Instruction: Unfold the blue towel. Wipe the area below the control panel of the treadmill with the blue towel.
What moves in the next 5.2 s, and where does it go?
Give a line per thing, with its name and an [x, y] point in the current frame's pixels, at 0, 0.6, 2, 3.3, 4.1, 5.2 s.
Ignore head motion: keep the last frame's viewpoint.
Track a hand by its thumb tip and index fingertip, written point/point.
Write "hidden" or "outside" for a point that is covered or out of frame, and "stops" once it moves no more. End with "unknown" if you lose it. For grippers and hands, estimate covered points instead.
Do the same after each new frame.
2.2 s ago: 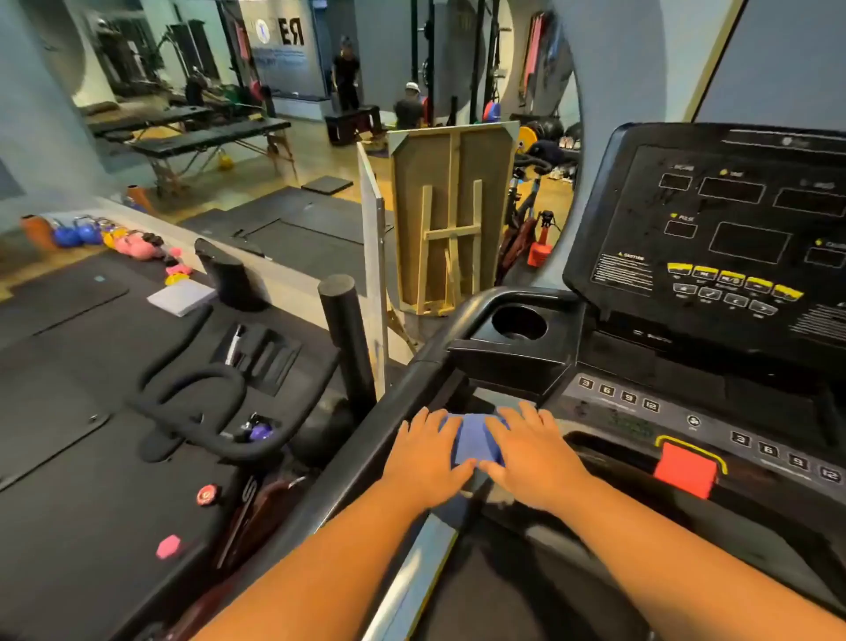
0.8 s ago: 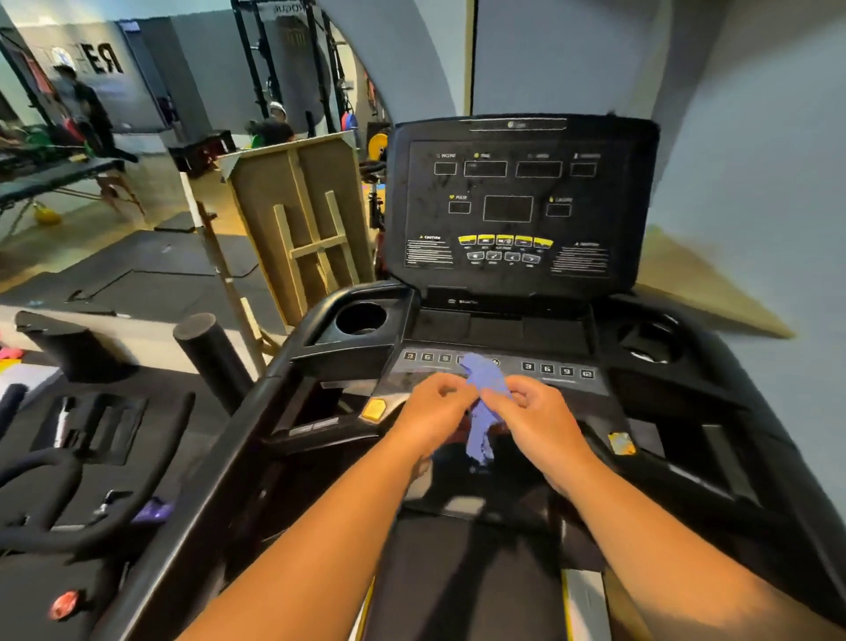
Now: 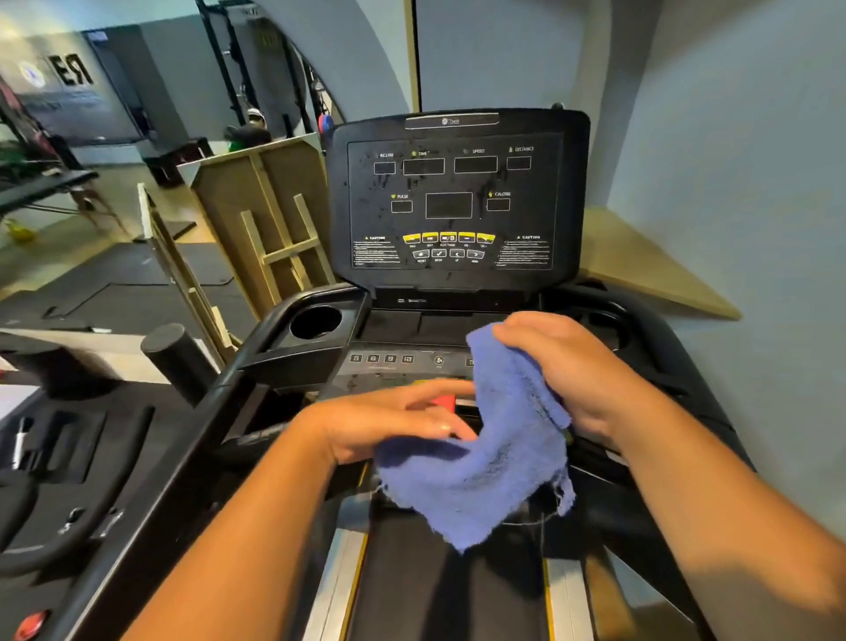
blue towel: [492, 449] [429, 302] [424, 390] [478, 353] [408, 365] [361, 377]
left hand: [458, 431]/[479, 401] [396, 274]/[422, 271] [399, 376]/[419, 377] [484, 380]/[488, 362] [444, 391]/[429, 362] [382, 413]/[379, 378]
right hand: [497, 333]/[505, 363] [511, 250]/[447, 268] [438, 355]/[451, 363] [594, 420]/[592, 447] [594, 419]/[598, 464] [595, 425]/[596, 473]

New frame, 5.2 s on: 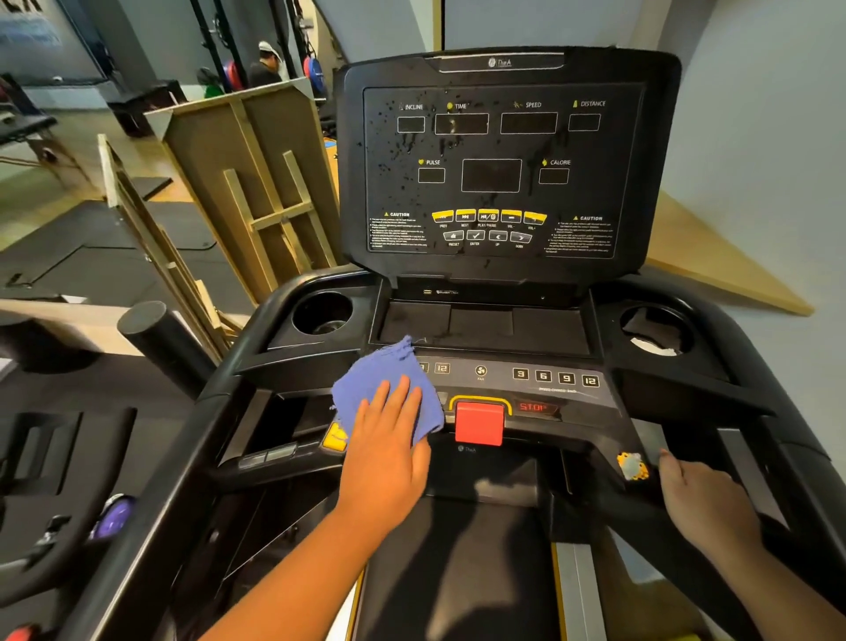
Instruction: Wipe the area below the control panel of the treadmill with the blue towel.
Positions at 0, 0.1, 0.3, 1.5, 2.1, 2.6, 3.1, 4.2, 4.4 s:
blue towel: [387, 391] [386, 388] [380, 393] [420, 368] [424, 378] [560, 414] [568, 333] [416, 372] [502, 374]
left hand: [416, 438]/[408, 391] [419, 427]/[402, 375] [412, 438]/[406, 387] [386, 370]/[406, 381] [484, 389]/[443, 351] [577, 473]/[586, 424] [595, 366]/[590, 361] [472, 394]/[441, 352] [560, 408]/[530, 353]

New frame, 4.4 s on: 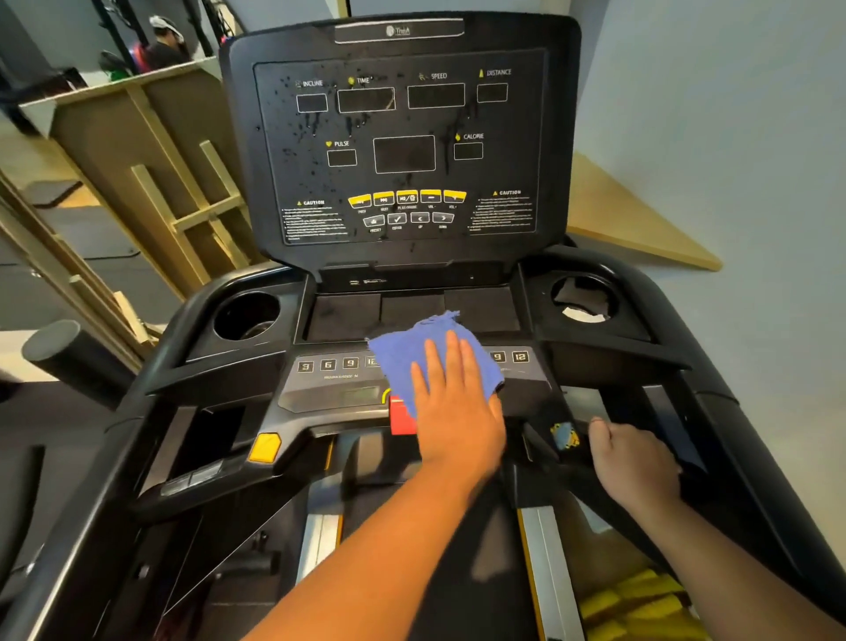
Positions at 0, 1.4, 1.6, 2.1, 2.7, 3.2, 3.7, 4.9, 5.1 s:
blue towel: [434, 361] [346, 364] [436, 359] [451, 377] [308, 367] [515, 374] [349, 374] [425, 318] [479, 312]
left hand: [493, 387]/[459, 336] [407, 376]/[370, 339] [492, 385]/[464, 337] [461, 433]/[479, 389] [362, 387]/[331, 354] [530, 434]/[546, 386] [365, 429]/[369, 382] [482, 319]/[444, 302] [532, 325]/[503, 304]

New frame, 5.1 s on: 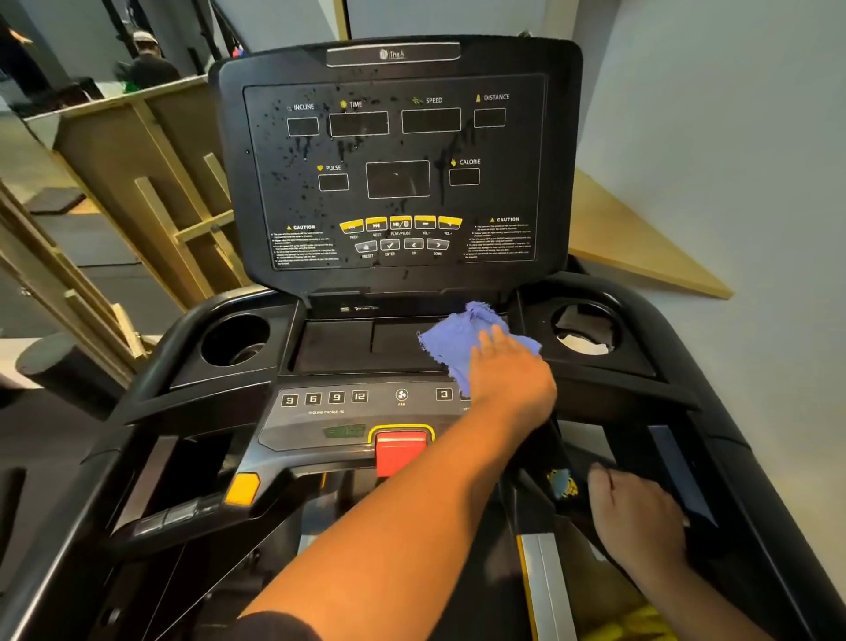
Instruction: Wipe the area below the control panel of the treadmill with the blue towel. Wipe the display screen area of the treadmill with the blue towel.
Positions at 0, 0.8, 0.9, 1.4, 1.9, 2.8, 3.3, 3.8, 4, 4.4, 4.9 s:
blue towel: [473, 344] [320, 336] [323, 335] [408, 338] [473, 334] [515, 356] [398, 342] [346, 316] [345, 306] [240, 126] [300, 182]
left hand: [529, 360]/[500, 334] [348, 359]/[332, 337] [356, 350]/[335, 326] [465, 339]/[435, 317] [520, 360]/[507, 335] [463, 303]/[478, 307] [375, 304]/[383, 301] [320, 276]/[356, 290] [313, 276]/[347, 283] [285, 162]/[272, 116] [345, 217]/[327, 172]
right hand: [599, 465]/[600, 513] [600, 464]/[599, 517] [601, 464]/[598, 516] [603, 464]/[600, 515] [596, 463]/[594, 516] [597, 301]/[530, 308] [403, 279]/[378, 292] [352, 283]/[351, 277] [370, 280]/[367, 280] [449, 303]/[439, 309] [506, 326]/[488, 336]

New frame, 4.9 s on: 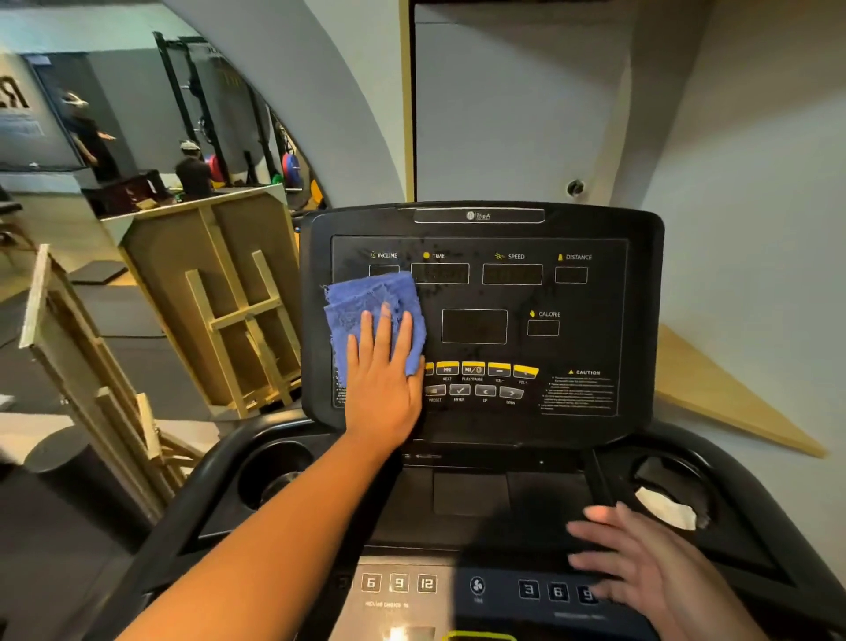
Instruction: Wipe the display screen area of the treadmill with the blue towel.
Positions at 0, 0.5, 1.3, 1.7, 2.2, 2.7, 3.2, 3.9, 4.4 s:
blue towel: [374, 324] [403, 306] [420, 314] [486, 275] [447, 249] [508, 316] [560, 259] [436, 366] [373, 380]
left hand: [416, 361]/[402, 315] [437, 354]/[436, 306] [438, 365]/[447, 321] [520, 330]/[527, 280] [496, 278]/[481, 236] [507, 374]/[530, 339] [594, 312]/[596, 262] [442, 423]/[461, 383] [439, 394]/[400, 363]
right hand: [607, 512]/[583, 520] [644, 523]/[639, 522] [643, 520]/[638, 500] [643, 518]/[634, 508] [645, 516]/[633, 507] [647, 516]/[634, 503] [647, 516]/[637, 489] [647, 518]/[636, 503] [648, 521]/[638, 523]

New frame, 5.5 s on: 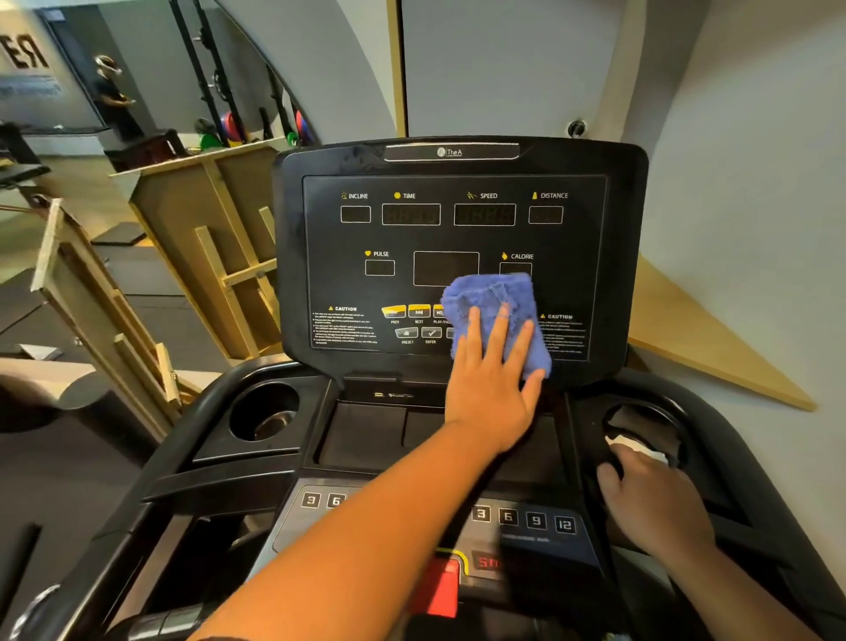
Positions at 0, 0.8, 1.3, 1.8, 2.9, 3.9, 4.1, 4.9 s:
blue towel: [496, 324] [374, 248] [323, 207] [391, 176] [328, 213] [547, 315] [563, 274] [571, 172]
left hand: [539, 373]/[526, 324] [427, 268]/[396, 228] [372, 219]/[337, 184] [427, 210]/[413, 157] [366, 237]/[334, 192] [578, 354]/[575, 301] [591, 309]/[596, 257] [598, 205]/[599, 148]
right hand: [608, 460]/[601, 463] [609, 460]/[603, 470] [605, 457]/[599, 465] [603, 453]/[600, 438] [606, 451]/[605, 433] [606, 451]/[604, 437] [607, 454]/[609, 430] [607, 455]/[603, 442]

